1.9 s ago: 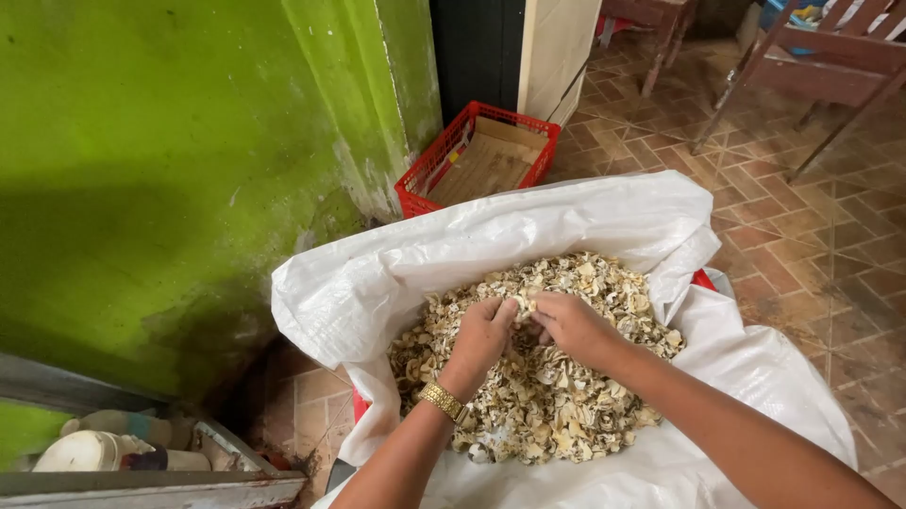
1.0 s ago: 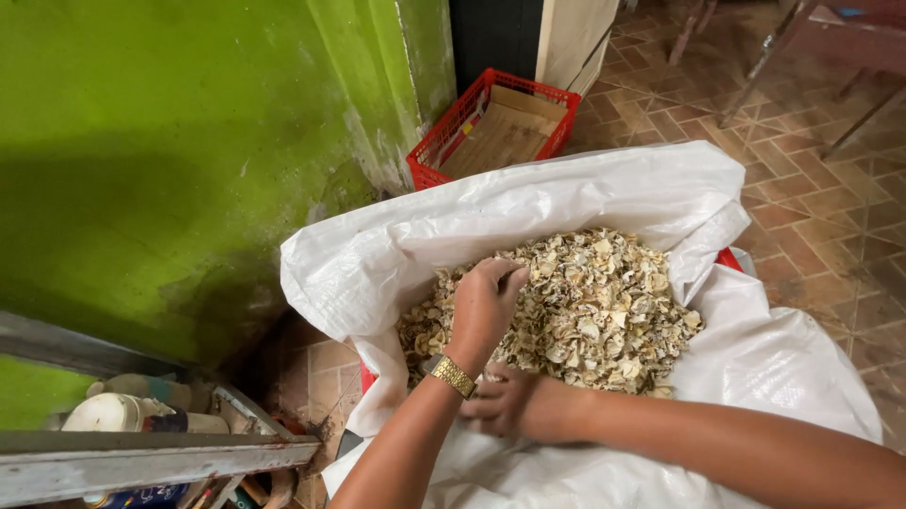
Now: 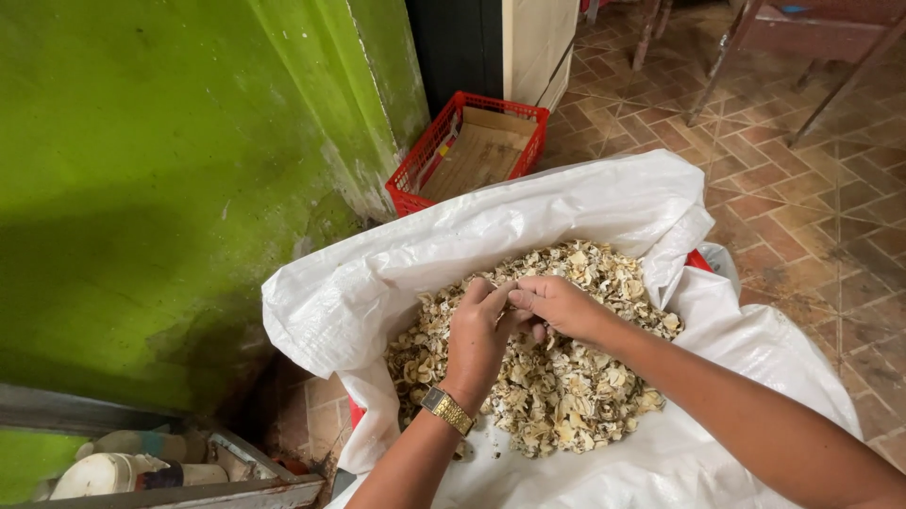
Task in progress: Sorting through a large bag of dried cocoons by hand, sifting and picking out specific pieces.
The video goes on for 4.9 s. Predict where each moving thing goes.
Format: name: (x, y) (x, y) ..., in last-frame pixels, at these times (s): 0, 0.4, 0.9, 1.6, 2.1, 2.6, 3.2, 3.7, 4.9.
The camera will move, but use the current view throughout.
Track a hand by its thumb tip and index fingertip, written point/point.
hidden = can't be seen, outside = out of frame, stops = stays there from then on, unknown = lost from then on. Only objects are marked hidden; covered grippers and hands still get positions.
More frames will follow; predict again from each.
pale dried cocoon piece: (510, 294) (505, 287) (514, 292) (518, 299) (497, 304) (489, 298) hidden hidden hidden
left hand: (531, 311)/(517, 284) (503, 284)/(506, 274) (520, 305)/(518, 280) (528, 312)/(521, 293) (499, 301)/(514, 315) (477, 285)/(492, 305) (484, 307)/(503, 302) (497, 304)/(492, 333) (511, 305)/(509, 284)
right hand: (504, 295)/(515, 319) (514, 286)/(506, 288) (519, 284)/(513, 308) (522, 305)/(513, 324) (498, 310)/(491, 301) (503, 294)/(496, 297) (484, 414)/(499, 417) (505, 387)/(494, 392) (507, 297)/(497, 318)

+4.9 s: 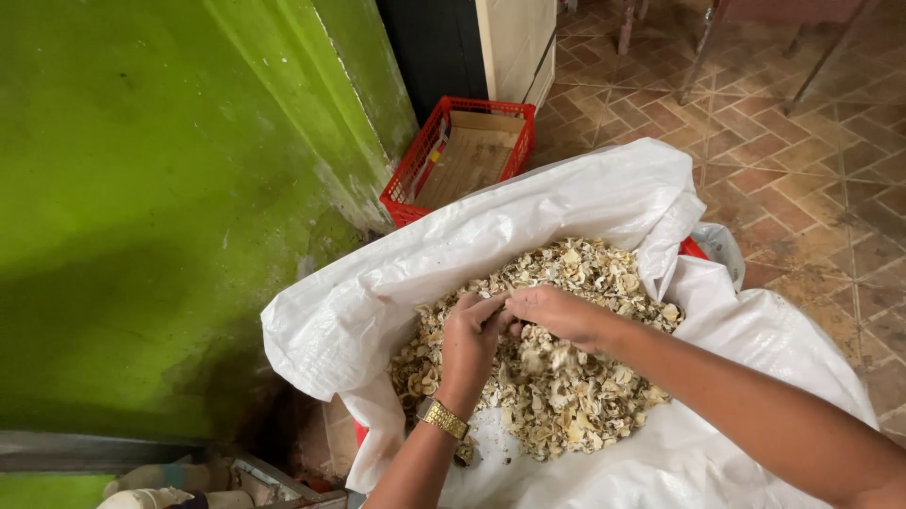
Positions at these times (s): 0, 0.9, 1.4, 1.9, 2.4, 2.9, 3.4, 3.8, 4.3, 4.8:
pale dried cocoon piece: (505, 304) (504, 300) (503, 297) (503, 302) (506, 301) (502, 303) (491, 307) (497, 316) (496, 308) (486, 303)
left hand: (505, 310)/(502, 289) (493, 306)/(498, 292) (494, 301)/(496, 296) (507, 312)/(503, 298) (517, 319)/(509, 293) (508, 323)/(506, 311) (489, 305)/(500, 321) (496, 323)/(513, 307) (498, 313)/(505, 300) (484, 306)/(495, 325)
right hand: (499, 302)/(493, 324) (503, 294)/(491, 302) (505, 289)/(510, 327) (507, 307)/(493, 321) (505, 294)/(507, 306) (508, 309)/(497, 313) (494, 311)/(485, 304) (497, 313)/(500, 314) (503, 300)/(519, 318) (492, 316)/(481, 302)

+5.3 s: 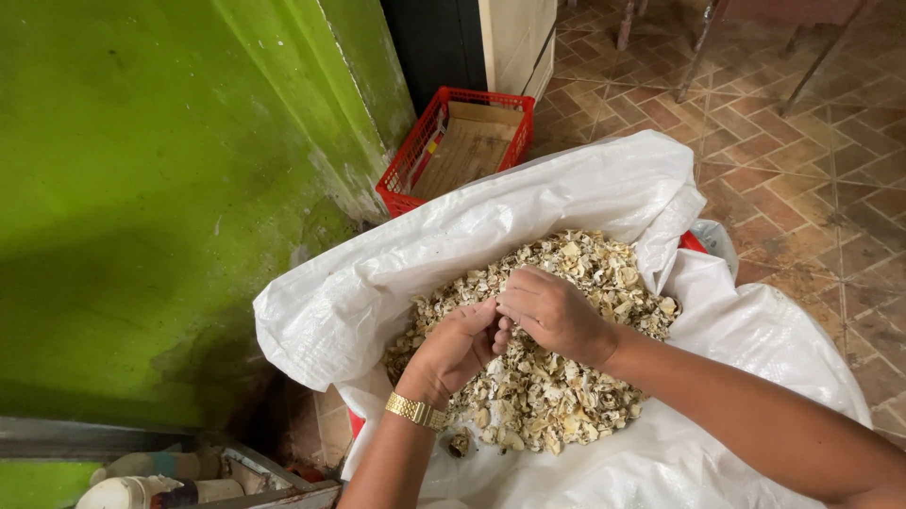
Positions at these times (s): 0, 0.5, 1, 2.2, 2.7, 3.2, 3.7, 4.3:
pale dried cocoon piece: hidden hidden hidden hidden (522, 288) (523, 287) (518, 290) (505, 307)
left hand: (493, 302)/(507, 314) (495, 293)/(517, 315) (471, 285)/(485, 303) (480, 291)/(484, 302) (528, 311)/(521, 284) (540, 314)/(523, 281) (511, 308)/(518, 299) (498, 299)/(513, 304)
right hand: (502, 303)/(504, 315) (500, 308)/(510, 319) (509, 294)/(501, 300) (511, 352)/(494, 353) (518, 296)/(519, 302) (516, 290)/(521, 296) (518, 295)/(514, 305) (506, 315)/(513, 313)

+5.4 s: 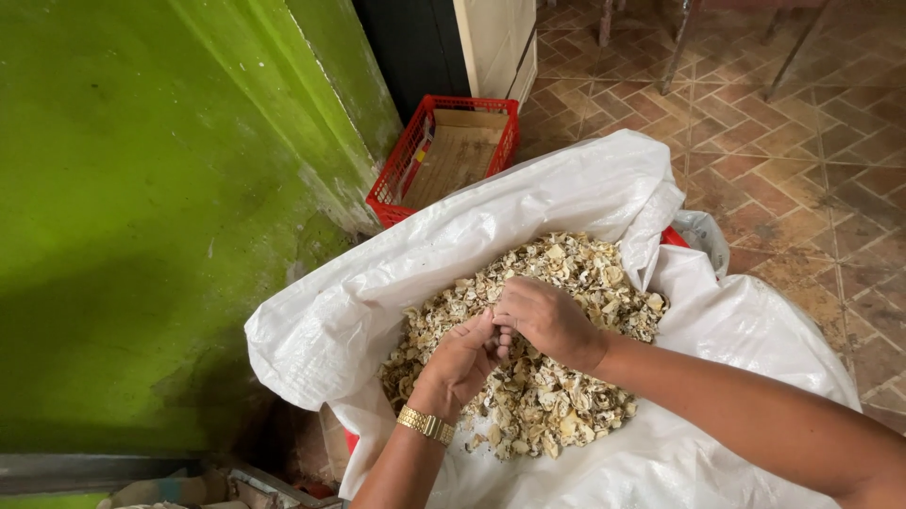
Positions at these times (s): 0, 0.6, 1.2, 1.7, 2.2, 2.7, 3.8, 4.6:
pale dried cocoon piece: hidden hidden hidden hidden hidden (471, 328) (494, 321) (487, 318)
left hand: (490, 312)/(506, 319) (495, 312)/(511, 317) (487, 305)/(506, 319) (439, 331)/(434, 356) (443, 405)/(437, 409) (462, 330)/(467, 344) (489, 319)/(502, 334) (483, 310)/(497, 321)
right hand: (496, 313)/(507, 324) (490, 312)/(487, 309) (488, 312)/(489, 307) (509, 291)/(514, 301) (516, 287)/(508, 283) (515, 279)/(537, 299) (490, 331)/(499, 329) (486, 331)/(475, 312)

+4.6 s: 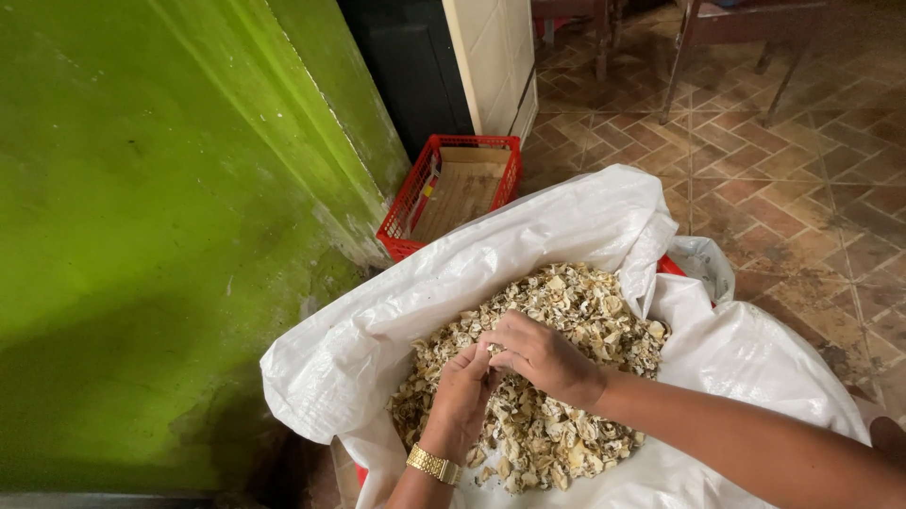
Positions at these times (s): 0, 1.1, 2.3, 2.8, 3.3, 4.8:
left hand: (488, 342)/(501, 352) (493, 341)/(516, 364) (503, 342)/(501, 369) (448, 318)/(453, 358) (471, 346)/(471, 336) (502, 371)/(492, 331)
right hand: (490, 362)/(479, 345) (500, 337)/(502, 348) (500, 335)/(517, 349) (494, 357)/(485, 373) (500, 417)/(486, 406) (499, 346)/(486, 326)

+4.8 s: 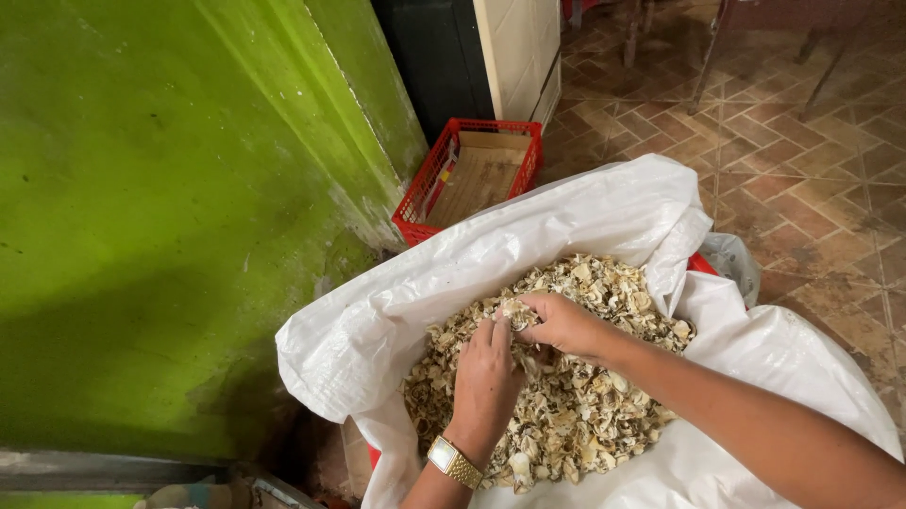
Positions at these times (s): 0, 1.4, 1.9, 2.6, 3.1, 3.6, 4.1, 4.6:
pale dried cocoon piece: hidden hidden (515, 320) (508, 331) (511, 337) (508, 330) (516, 328) (502, 337)
left hand: (516, 362)/(507, 321) (479, 335)/(485, 332) (524, 345)/(518, 330) (504, 343)/(506, 347) (507, 337)/(512, 368) (506, 334)/(503, 340) (516, 339)/(516, 315) (500, 329)/(495, 354)
right hand: (515, 336)/(502, 316) (500, 409)/(505, 421) (520, 334)/(515, 332) (518, 340)/(506, 323) (512, 334)/(518, 344) (513, 333)/(514, 355) (518, 331)/(523, 355) (500, 356)/(502, 355)

